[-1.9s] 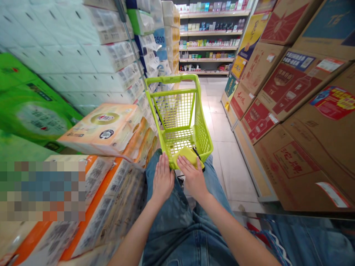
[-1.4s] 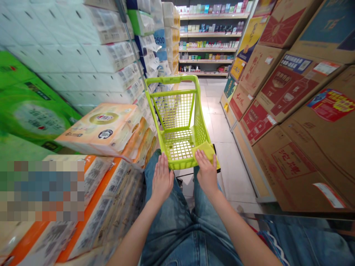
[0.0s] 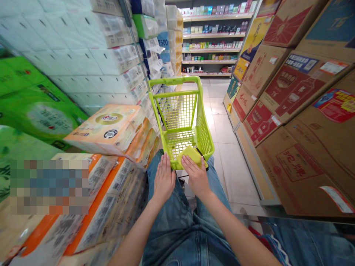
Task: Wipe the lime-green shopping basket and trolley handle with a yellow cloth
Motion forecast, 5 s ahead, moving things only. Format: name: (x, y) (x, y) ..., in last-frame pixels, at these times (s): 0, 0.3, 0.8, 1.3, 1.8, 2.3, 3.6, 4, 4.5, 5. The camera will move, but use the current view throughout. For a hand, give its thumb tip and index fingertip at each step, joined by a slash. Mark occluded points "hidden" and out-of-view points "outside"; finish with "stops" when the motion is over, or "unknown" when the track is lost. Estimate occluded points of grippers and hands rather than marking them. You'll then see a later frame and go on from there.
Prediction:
yellow cloth: (191, 157) (217, 151) (185, 158) (214, 153) (188, 159) (213, 154) (184, 160) (216, 153) (184, 160) (214, 153)
right hand: (191, 172)/(180, 159) (218, 165)/(208, 151) (181, 172)/(171, 160) (212, 167)/(204, 150) (185, 173)/(175, 161) (211, 168)/(203, 152) (176, 172)/(169, 159) (216, 169)/(207, 153) (174, 173)/(169, 160) (215, 166)/(205, 153)

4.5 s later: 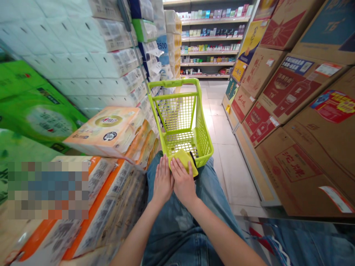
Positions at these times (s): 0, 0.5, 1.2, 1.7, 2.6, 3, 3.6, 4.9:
yellow cloth: (184, 162) (213, 154) (190, 158) (207, 157) (198, 160) (189, 160) (183, 162) (212, 153)
right hand: (174, 175)/(168, 162) (215, 167)/(204, 154) (189, 173)/(177, 161) (205, 172)/(197, 154) (196, 174)/(187, 158) (190, 175)/(179, 163) (179, 175)/(170, 162) (217, 168)/(205, 153)

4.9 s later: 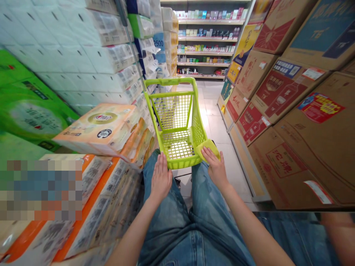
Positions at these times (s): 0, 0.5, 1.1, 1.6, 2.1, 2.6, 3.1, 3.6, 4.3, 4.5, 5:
yellow cloth: (208, 151) (181, 158) (192, 157) (205, 152) (179, 158) (211, 152) (180, 158) (210, 150) (204, 153) (211, 152) (183, 158)
right hand: (212, 165)/(201, 151) (177, 173)/(167, 160) (188, 170)/(180, 155) (207, 167)/(197, 152) (174, 171)/(167, 158) (214, 165)/(203, 151) (173, 172)/(165, 160) (212, 164)/(203, 149) (207, 168)/(196, 154) (211, 167)/(204, 150) (182, 173)/(171, 162)

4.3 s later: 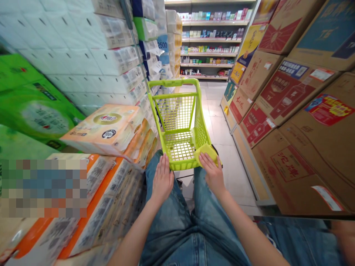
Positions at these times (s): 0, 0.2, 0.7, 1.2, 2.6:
yellow cloth: (207, 154) (214, 153) (185, 159) (210, 157) (197, 157)
right hand: (209, 170)/(198, 156) (214, 169)/(207, 152) (184, 175)/(173, 163) (207, 171)/(202, 152) (200, 173)/(189, 159)

